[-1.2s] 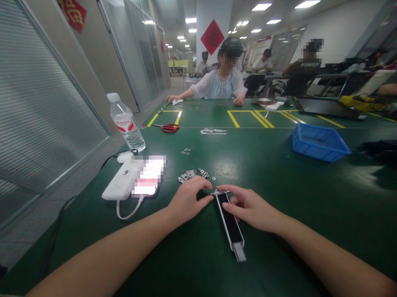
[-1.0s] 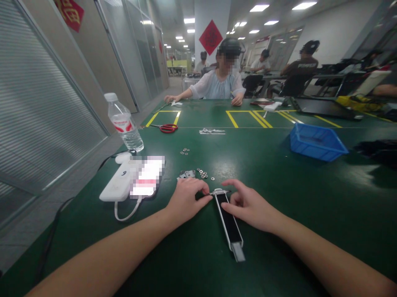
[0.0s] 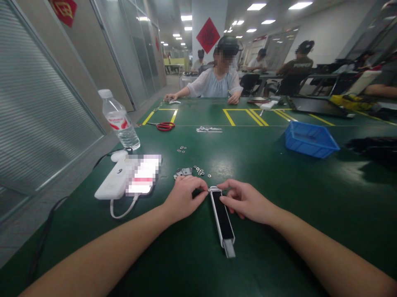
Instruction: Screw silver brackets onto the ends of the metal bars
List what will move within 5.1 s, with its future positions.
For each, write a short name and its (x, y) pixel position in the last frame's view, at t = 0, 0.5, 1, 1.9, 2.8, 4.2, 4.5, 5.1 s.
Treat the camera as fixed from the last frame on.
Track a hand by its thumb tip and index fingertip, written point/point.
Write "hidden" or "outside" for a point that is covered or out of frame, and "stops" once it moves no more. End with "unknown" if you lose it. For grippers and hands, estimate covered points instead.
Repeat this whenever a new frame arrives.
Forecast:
small silver washer: (210, 176) (210, 176) (216, 180) (227, 188) stops
left hand: (206, 193)/(207, 194) (190, 182)/(195, 172) (190, 182)/(191, 165) (191, 184)/(201, 167) (191, 184)/(199, 171) (204, 193)/(205, 195) stops
right hand: (220, 199)/(217, 193) (226, 185)/(221, 179) (220, 189)/(210, 173) (230, 186)/(222, 185) (230, 190)/(225, 191) (227, 192)/(222, 190) stops

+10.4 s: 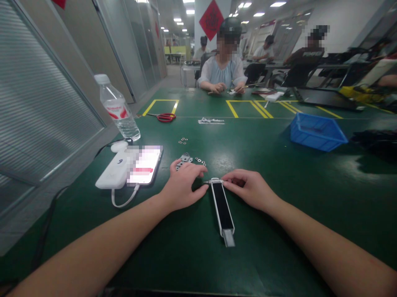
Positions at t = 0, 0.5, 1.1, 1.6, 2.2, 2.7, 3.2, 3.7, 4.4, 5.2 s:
left hand: (205, 185)/(207, 175) (196, 178)/(202, 161) (198, 180)/(207, 171) (200, 180)/(210, 173) (198, 183)/(205, 185) (200, 181)/(206, 184) (201, 179)/(208, 178) (199, 180)/(204, 179) (199, 183)/(204, 186) (199, 183)/(206, 184)

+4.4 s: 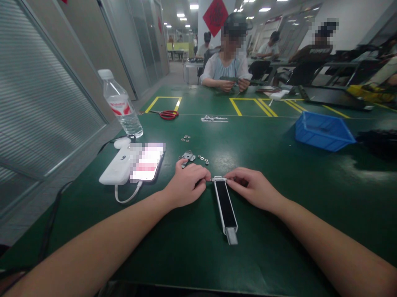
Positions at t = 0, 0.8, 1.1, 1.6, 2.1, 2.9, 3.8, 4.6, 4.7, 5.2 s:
left hand: (202, 181)/(208, 183) (203, 180)/(209, 182) (202, 180)/(209, 182) (205, 182)/(209, 181) (206, 183)/(210, 182) (208, 182)/(208, 182) (208, 182)/(208, 182) (193, 173)/(203, 161) (193, 172)/(203, 161) (194, 169)/(203, 166)

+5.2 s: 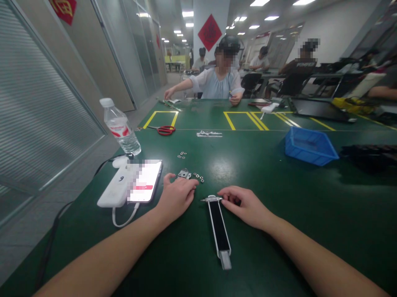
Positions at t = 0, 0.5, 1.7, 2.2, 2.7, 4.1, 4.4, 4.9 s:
small silver nut: hidden (201, 188) (206, 198) stops
left hand: (191, 190)/(198, 187) (197, 191)/(203, 187) (205, 201)/(207, 201) (201, 200)/(207, 201) (203, 200)/(206, 201) (202, 204)/(208, 195) (197, 204)/(204, 175) (199, 200)/(204, 176)

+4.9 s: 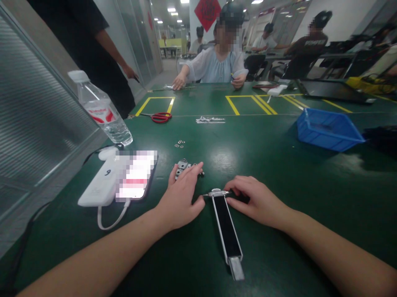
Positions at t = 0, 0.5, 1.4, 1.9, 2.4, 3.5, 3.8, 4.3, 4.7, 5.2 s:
left hand: (200, 196)/(205, 166) (193, 187)/(207, 174) (199, 192)/(209, 187) (201, 197)/(210, 189) (201, 193)/(207, 187) (200, 192)/(208, 188) stops

